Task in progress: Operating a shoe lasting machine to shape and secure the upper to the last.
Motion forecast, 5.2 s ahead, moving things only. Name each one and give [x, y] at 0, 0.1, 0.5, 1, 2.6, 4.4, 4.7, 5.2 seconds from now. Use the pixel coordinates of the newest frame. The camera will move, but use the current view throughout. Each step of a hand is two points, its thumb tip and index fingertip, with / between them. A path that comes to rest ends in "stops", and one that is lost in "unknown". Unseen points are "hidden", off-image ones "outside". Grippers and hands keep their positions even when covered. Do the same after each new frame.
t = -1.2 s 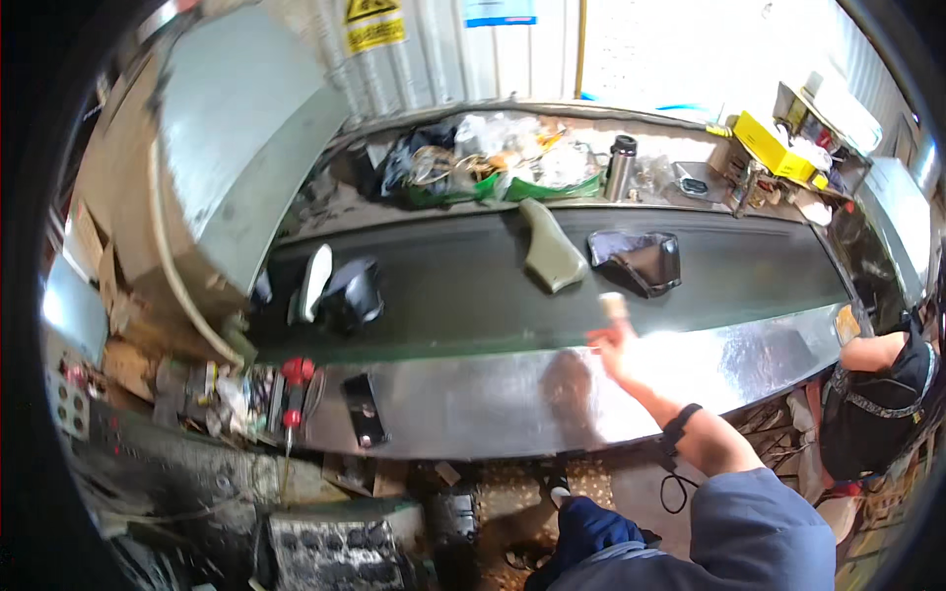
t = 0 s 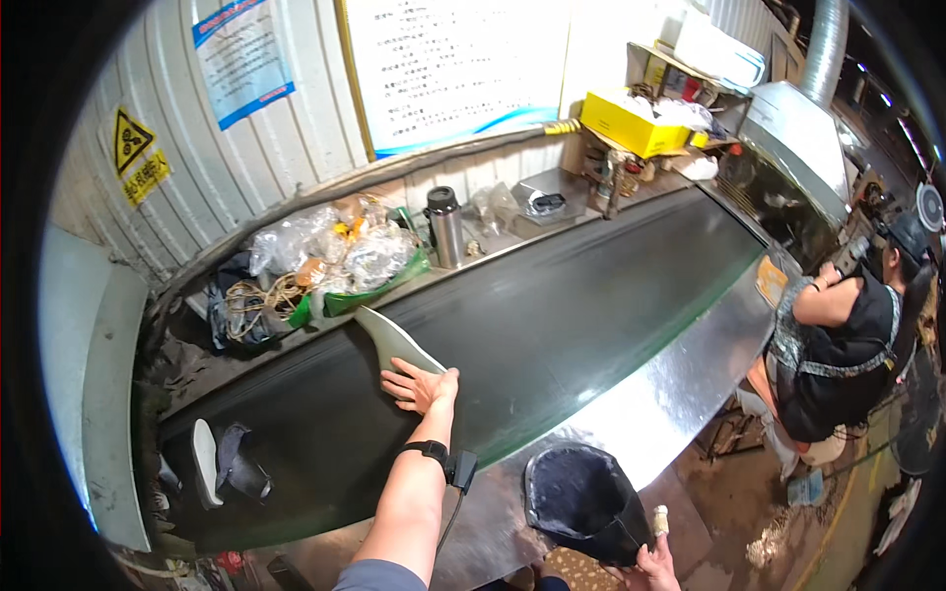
black leather shoe upper: [585, 502] [578, 509] [575, 492] [505, 564] [462, 583] hidden hidden hidden
green shoe last: [399, 350] [395, 368] [431, 478] [442, 489] outside hidden hidden hidden
left hand: [454, 372]/[393, 363] [439, 395]/[382, 379] [419, 533]/[434, 497] [422, 480]/[467, 491] [420, 527]/[410, 533] unknown
right hand: [642, 544]/[665, 511] [639, 544]/[659, 512] [651, 512]/[636, 505] outside/[606, 567] outside/[533, 554] unknown

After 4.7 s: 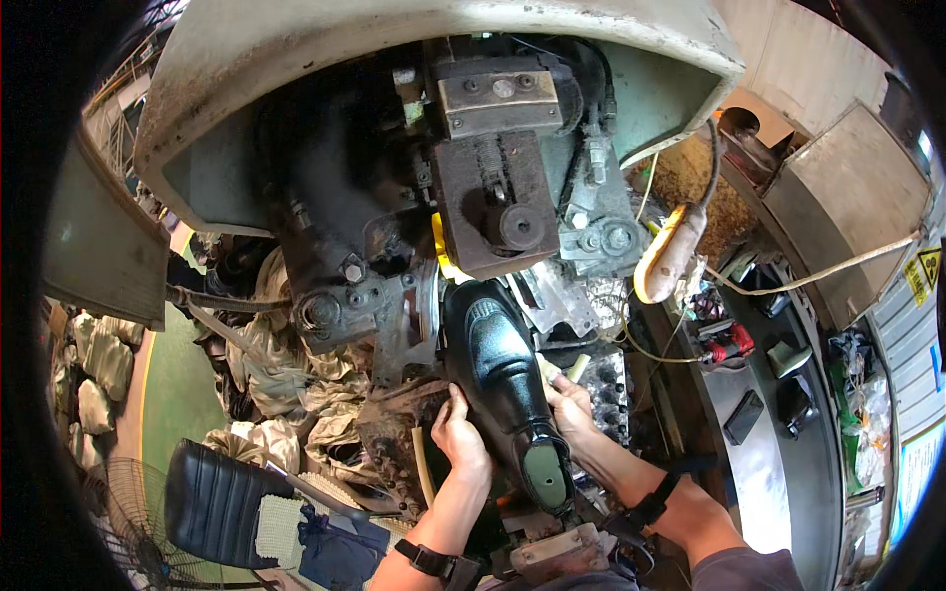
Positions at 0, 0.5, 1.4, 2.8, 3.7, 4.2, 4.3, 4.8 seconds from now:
black leather shoe upper: [500, 377] [502, 380] [508, 382] [527, 396] hidden hidden hidden hidden
green shoe last: [544, 471] [544, 476] [547, 476] [521, 451] hidden hidden hidden hidden
black leather shoe upper: [795, 406] [795, 406] [795, 406] [795, 406] [799, 429] [814, 511] [808, 520] [820, 539]
left hand: [451, 386]/[468, 386] [450, 382]/[469, 381] [390, 485]/[403, 489] [540, 464]/[501, 411] [697, 478]/[688, 467] [791, 497]/[777, 488] [795, 521]/[790, 527] [802, 552]/[802, 551]
right hand: [535, 381]/[532, 364] [536, 370]/[535, 362] [563, 420]/[549, 401] [686, 514]/[681, 506] [790, 455]/[790, 481] [798, 532]/[800, 530] [783, 549]/[791, 545] [797, 568]/[802, 569]

